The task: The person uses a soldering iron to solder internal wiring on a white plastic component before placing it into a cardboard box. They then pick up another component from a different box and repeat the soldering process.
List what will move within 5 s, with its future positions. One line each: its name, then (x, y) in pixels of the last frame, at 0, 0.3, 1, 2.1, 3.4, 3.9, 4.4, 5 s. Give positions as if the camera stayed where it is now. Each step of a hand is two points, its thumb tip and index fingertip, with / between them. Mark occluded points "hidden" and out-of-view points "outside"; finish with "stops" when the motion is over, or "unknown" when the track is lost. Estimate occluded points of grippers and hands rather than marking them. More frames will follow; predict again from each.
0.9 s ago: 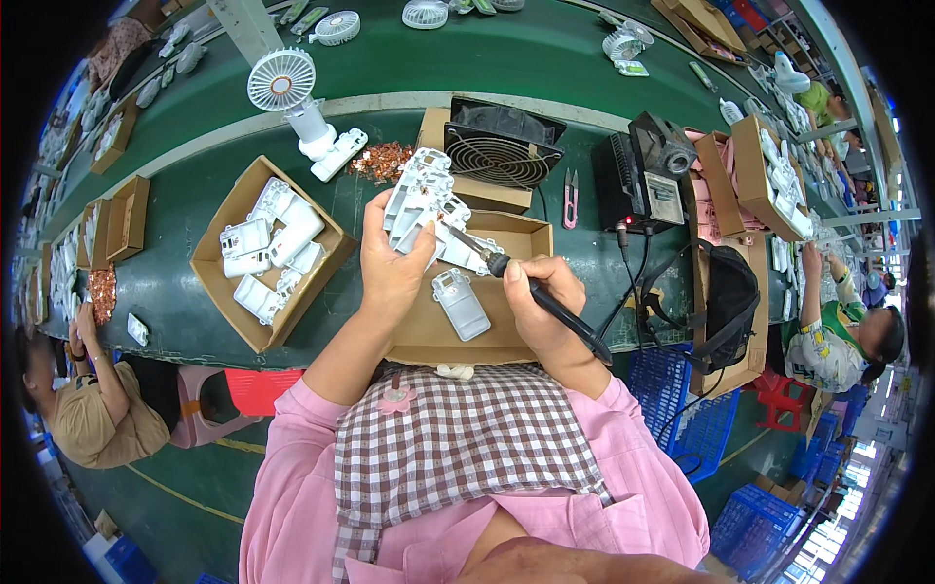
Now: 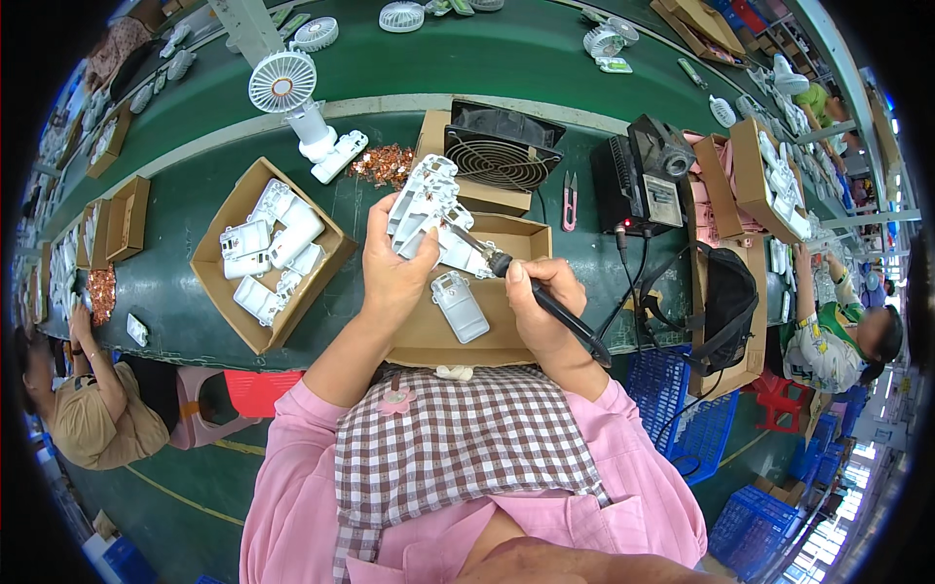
white plastic housing: (412, 216) (412, 217) (436, 278) (415, 312) stops
white plastic housing: (421, 199) (421, 199) (428, 215) (424, 219) (428, 221) (469, 284) (474, 301) (474, 301)
white plastic housing: (430, 182) (429, 183) (442, 203) (438, 243) (441, 245) (431, 231) stops
left hand: (434, 233)/(410, 198) (435, 233)/(410, 198) (434, 235)/(426, 204) (434, 230)/(430, 206) (437, 238)/(435, 214) (436, 224)/(441, 215) (438, 230)/(442, 223) (439, 231)/(442, 223)
right hand: (508, 269)/(520, 273) (507, 269)/(518, 272) (530, 285)/(542, 275) (505, 272)/(516, 276) (507, 272)/(518, 276) (519, 274)/(529, 271) (507, 269)/(518, 273) (512, 269)/(522, 273)

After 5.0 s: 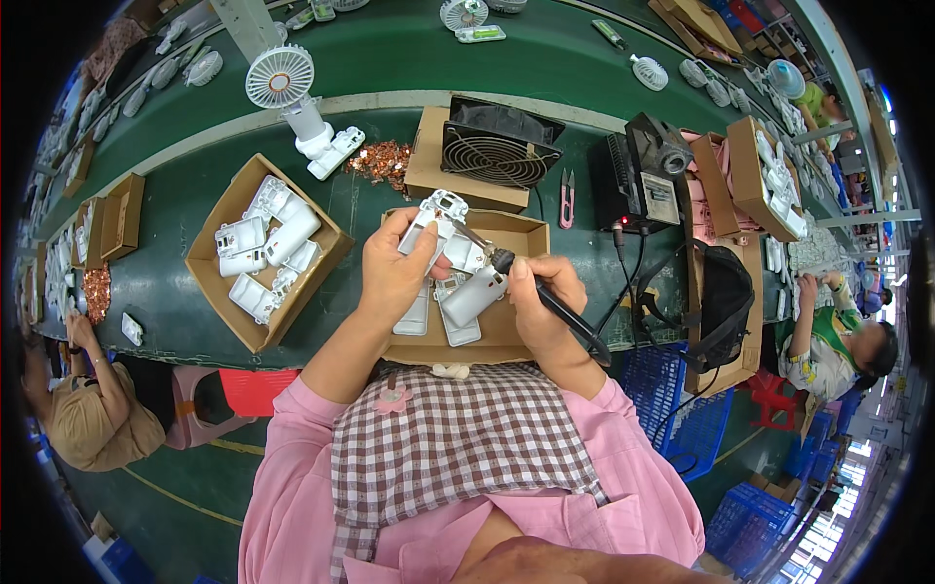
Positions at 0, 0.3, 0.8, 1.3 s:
white plastic housing: (430, 228) (433, 229) (433, 231) (437, 274)
left hand: (436, 227)/(440, 220) (439, 229)/(444, 223) (441, 231)/(445, 224) (405, 276)/(395, 249)
right hand: (510, 266)/(521, 270) (508, 266)/(519, 270) (507, 266)/(518, 270) (541, 263)/(544, 272)

